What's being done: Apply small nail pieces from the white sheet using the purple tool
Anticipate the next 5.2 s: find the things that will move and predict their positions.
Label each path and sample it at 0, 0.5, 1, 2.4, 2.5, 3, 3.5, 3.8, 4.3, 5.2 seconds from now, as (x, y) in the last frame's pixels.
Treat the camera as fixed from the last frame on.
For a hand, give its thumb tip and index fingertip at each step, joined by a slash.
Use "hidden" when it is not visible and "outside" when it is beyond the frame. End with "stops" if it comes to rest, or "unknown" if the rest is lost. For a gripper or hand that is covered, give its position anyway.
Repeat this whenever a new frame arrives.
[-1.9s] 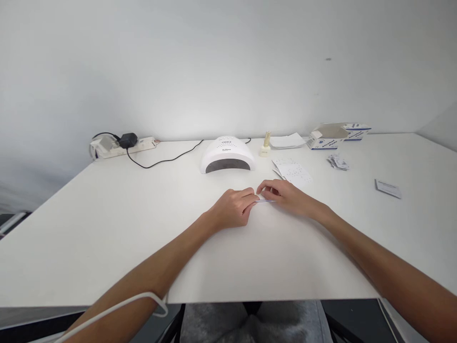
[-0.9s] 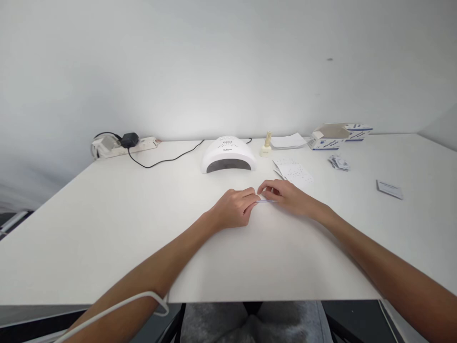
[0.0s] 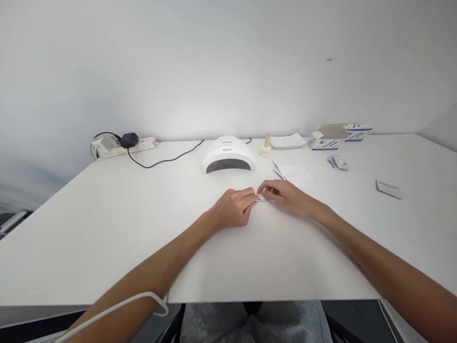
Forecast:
right hand: (265, 193)/(261, 198) (266, 193)/(261, 198) (266, 193)/(261, 198) (265, 193)/(261, 198) (265, 193)/(261, 198) (265, 193)/(261, 198) (265, 193)/(261, 198) (265, 193)/(261, 198) (268, 189)/(261, 194) (354, 153)/(351, 155)

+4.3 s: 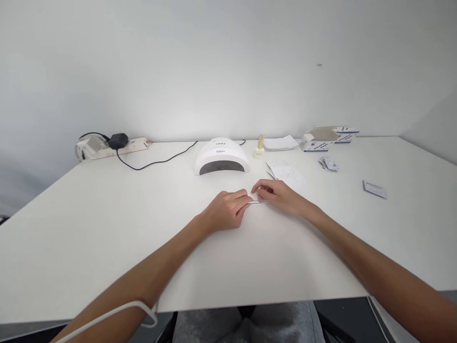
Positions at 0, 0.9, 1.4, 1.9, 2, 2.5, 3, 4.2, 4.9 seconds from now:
purple tweezers: (252, 203) (253, 203) (252, 204) (255, 204) (255, 204) (261, 217) (252, 217) stops
white wipe packet: (375, 190) (375, 190) (372, 183) (347, 166) (328, 158) (263, 183) (260, 185) (251, 200) (247, 189)
left hand: (247, 203)/(251, 207) (246, 203)/(250, 209) (248, 203)/(250, 210) (250, 202)/(255, 206) (250, 202)/(255, 207) (260, 215)/(257, 219) (252, 196)/(248, 198) (252, 198)/(249, 196) (246, 188)/(244, 186)
right hand: (261, 191)/(254, 195) (343, 155)/(340, 157) (367, 190)/(370, 182) (336, 163)/(351, 170) (323, 156)/(326, 166) (266, 176)/(269, 188) (263, 180)/(264, 190) (243, 162)/(239, 149) (251, 180)/(248, 187)

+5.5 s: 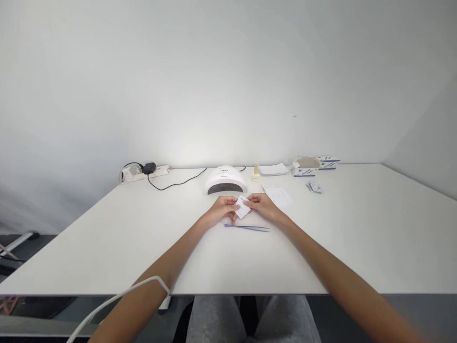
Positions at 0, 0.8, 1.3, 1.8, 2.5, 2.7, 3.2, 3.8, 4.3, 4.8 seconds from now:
right hand: (244, 203)/(245, 205) (239, 205)/(239, 202) (239, 205)/(240, 207) (239, 206)/(240, 206) (241, 204)/(242, 205) (241, 204)/(242, 205) (244, 202)/(245, 203) (238, 208)/(238, 208) stops

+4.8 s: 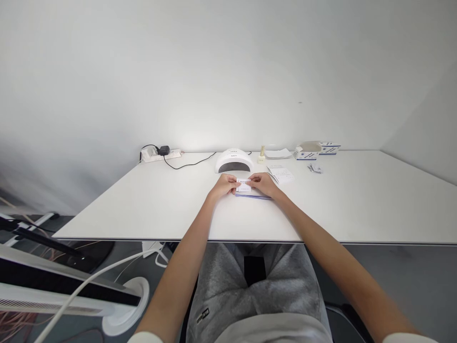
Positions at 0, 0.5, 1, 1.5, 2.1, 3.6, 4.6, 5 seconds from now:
left hand: (243, 184)/(239, 186) (240, 183)/(239, 184) (238, 174)/(238, 175) (243, 180)/(240, 183) (246, 182)/(242, 185) (242, 181)/(239, 184) (244, 184)/(243, 187) (243, 185)/(242, 187)
right hand: (246, 183)/(248, 184) (246, 181)/(251, 185) (247, 178)/(247, 181) (246, 178)/(248, 182) (247, 184)/(246, 184) (249, 202)/(247, 199) (245, 186)/(246, 189) (244, 187)/(245, 189)

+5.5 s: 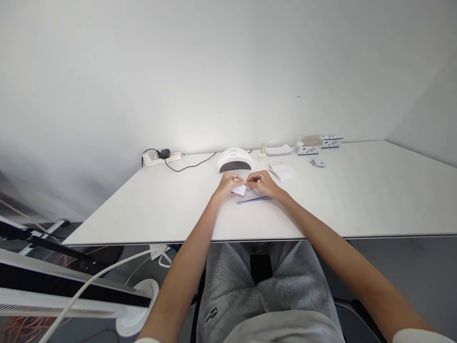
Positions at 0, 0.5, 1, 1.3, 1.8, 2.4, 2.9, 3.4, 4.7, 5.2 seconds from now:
white wipe packet: (239, 190) (239, 189) (244, 180) (236, 179) stops
white wipe packet: (243, 194) (243, 194) (243, 194) (245, 192) (250, 181) stops
left hand: (245, 182)/(243, 184) (244, 183)/(244, 185) (243, 179)/(241, 183) (236, 179)/(236, 181) stops
right hand: (245, 184)/(248, 188) (245, 185)/(247, 187) (249, 177)/(251, 180) (246, 192)/(247, 184) (250, 186)/(250, 184) (250, 177)/(250, 176) stops

